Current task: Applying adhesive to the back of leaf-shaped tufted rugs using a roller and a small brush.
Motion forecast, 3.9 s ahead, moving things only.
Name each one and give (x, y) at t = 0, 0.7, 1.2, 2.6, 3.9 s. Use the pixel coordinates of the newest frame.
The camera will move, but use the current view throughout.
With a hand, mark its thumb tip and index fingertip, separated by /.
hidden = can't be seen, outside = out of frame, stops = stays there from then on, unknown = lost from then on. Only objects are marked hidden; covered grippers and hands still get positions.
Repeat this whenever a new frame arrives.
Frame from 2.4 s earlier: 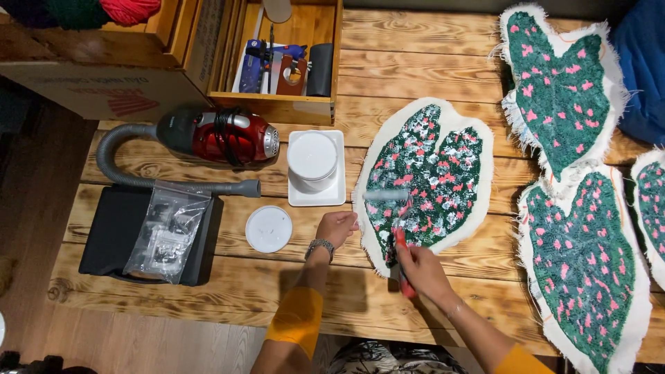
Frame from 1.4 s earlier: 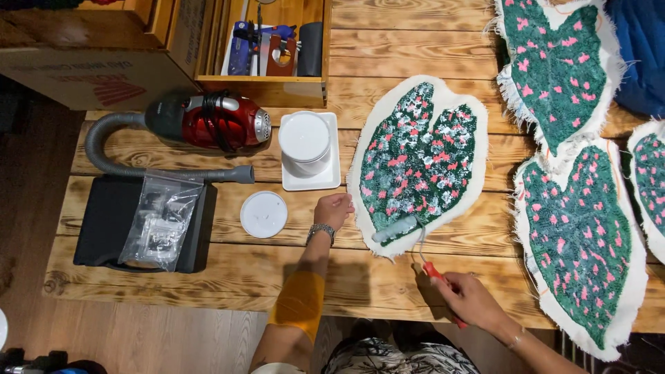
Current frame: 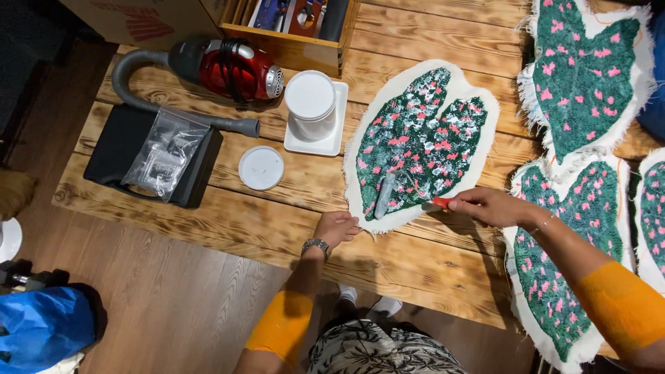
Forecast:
small paint roller with red handle: (428, 202) (441, 184) (460, 170) (498, 164) (458, 170)
left hand: (356, 220)/(355, 219) (356, 221)/(352, 220) (356, 221)/(353, 219) (357, 224)/(356, 222) (369, 236)/(365, 242)
right hand: (453, 205)/(450, 213) (459, 182)/(463, 187) (482, 166)/(507, 175) (524, 162)/(534, 176) (472, 184)/(476, 205)

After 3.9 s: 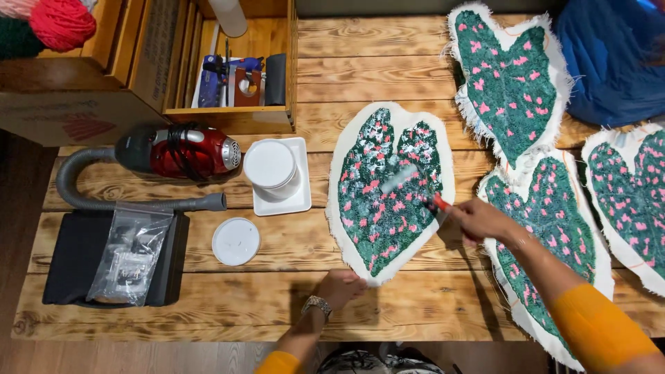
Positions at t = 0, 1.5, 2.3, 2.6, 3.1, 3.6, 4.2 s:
small paint roller with red handle: (430, 198) (411, 207) (431, 219) (432, 234) (448, 231) (430, 185) (425, 169)
left hand: (364, 282)/(362, 288) (371, 285)/(372, 288) (367, 284)/(364, 291) (366, 285)/(364, 290) (363, 273)/(351, 276) (399, 115)/(394, 117) (403, 111)/(396, 107)
right hand: (447, 210)/(455, 228) (406, 217)/(397, 234) (428, 229)/(419, 250) (433, 244)/(423, 262) (455, 245)/(444, 263) (432, 196)/(426, 214) (424, 180)/(411, 196)

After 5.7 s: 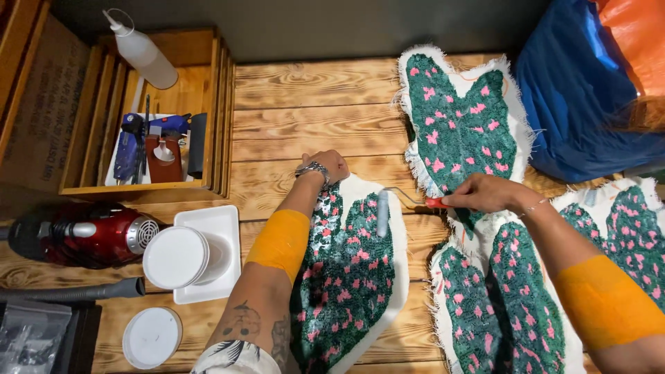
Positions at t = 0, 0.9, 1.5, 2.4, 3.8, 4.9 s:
small paint roller with red handle: (424, 203) (344, 218) (336, 279) (282, 291) (294, 276) (324, 228)
left hand: (347, 177)/(342, 174) (283, 200)/(284, 201) stops
right hand: (442, 206)/(454, 217) (368, 223)/(377, 231) (342, 295)/(352, 320) (276, 311)/(273, 339) (290, 286)/(284, 309) (321, 238)/(318, 259)

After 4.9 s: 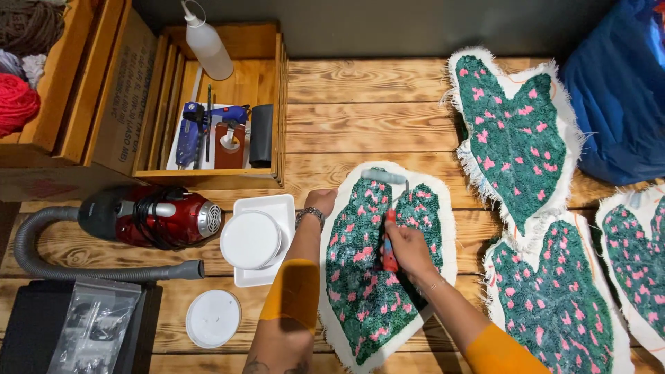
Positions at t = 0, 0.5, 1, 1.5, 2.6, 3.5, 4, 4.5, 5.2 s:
small paint roller with red handle: (391, 214) (404, 227) (434, 243) (445, 234) (414, 245) (384, 226) (378, 219) (373, 228) (387, 232)
left hand: (337, 189)/(334, 194) (338, 188)/(334, 193) (338, 187)/(334, 192) (337, 187)/(334, 192) (355, 167)/(351, 169) (354, 165)/(349, 169) stops
right hand: (389, 223)/(385, 243) (410, 239)/(410, 261) (443, 254)/(451, 276) (464, 243)/(466, 249) (417, 261)/(418, 275) (381, 245)/(385, 258) (375, 230)/(376, 247) (371, 246)/(374, 257) (386, 250)/(387, 262)

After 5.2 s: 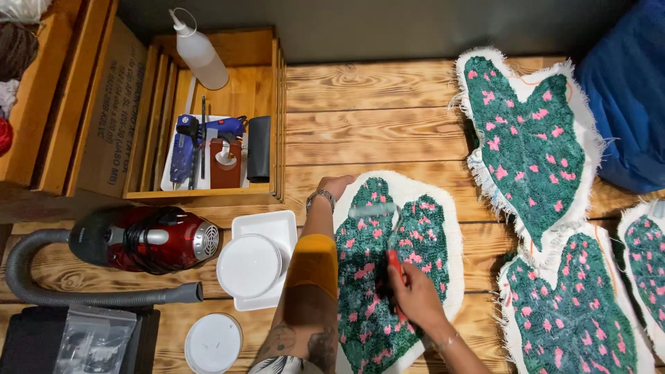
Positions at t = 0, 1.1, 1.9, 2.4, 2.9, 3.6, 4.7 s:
small paint roller with red handle: (392, 252) (404, 272) (453, 300) (455, 301) (434, 293) (422, 322) (414, 312)
left hand: (354, 178)/(346, 182) (356, 176)/(347, 180) (359, 175)/(352, 180) (352, 242)/(339, 227) (324, 299)/(319, 286) (324, 304)/(319, 288) (334, 298)/(330, 288)
right hand: (391, 273)/(393, 284) (408, 289)/(410, 304) (455, 320)/(451, 332) (459, 320)/(462, 334) (441, 311)/(447, 316) (428, 341)/(437, 358) (428, 324)/(433, 349)

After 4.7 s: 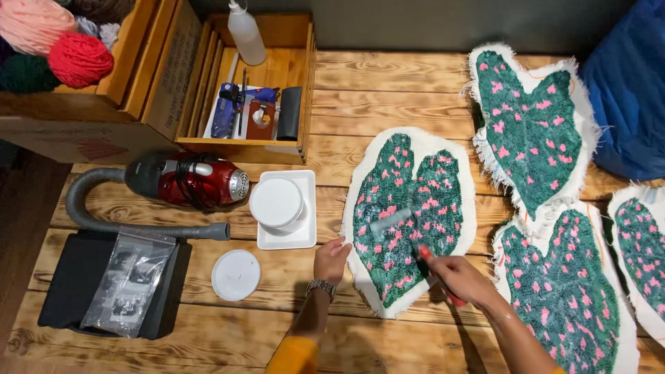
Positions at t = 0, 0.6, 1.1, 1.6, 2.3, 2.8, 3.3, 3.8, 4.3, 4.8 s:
small paint roller with red handle: (420, 248) (388, 227) (378, 246) (386, 268) (405, 261) (404, 245) (401, 234) (408, 256) (430, 313) (442, 275)
left hand: (350, 246)/(346, 240) (349, 247)/(344, 240) (348, 246)/(344, 241) (346, 246)/(344, 241) (342, 250)/(342, 247) (353, 266)/(349, 264) (359, 271)/(353, 268) (357, 267)/(352, 263) (353, 261)/(351, 264) (372, 299)/(368, 299)
right hand: (431, 257)/(433, 280) (386, 237)/(387, 255) (374, 256)/(379, 268) (385, 283)/(393, 294) (410, 285)/(414, 305) (418, 259)/(412, 272) (403, 243)/(402, 264) (405, 268)/(412, 288) (436, 328)/(441, 356) (460, 285)/(470, 293)

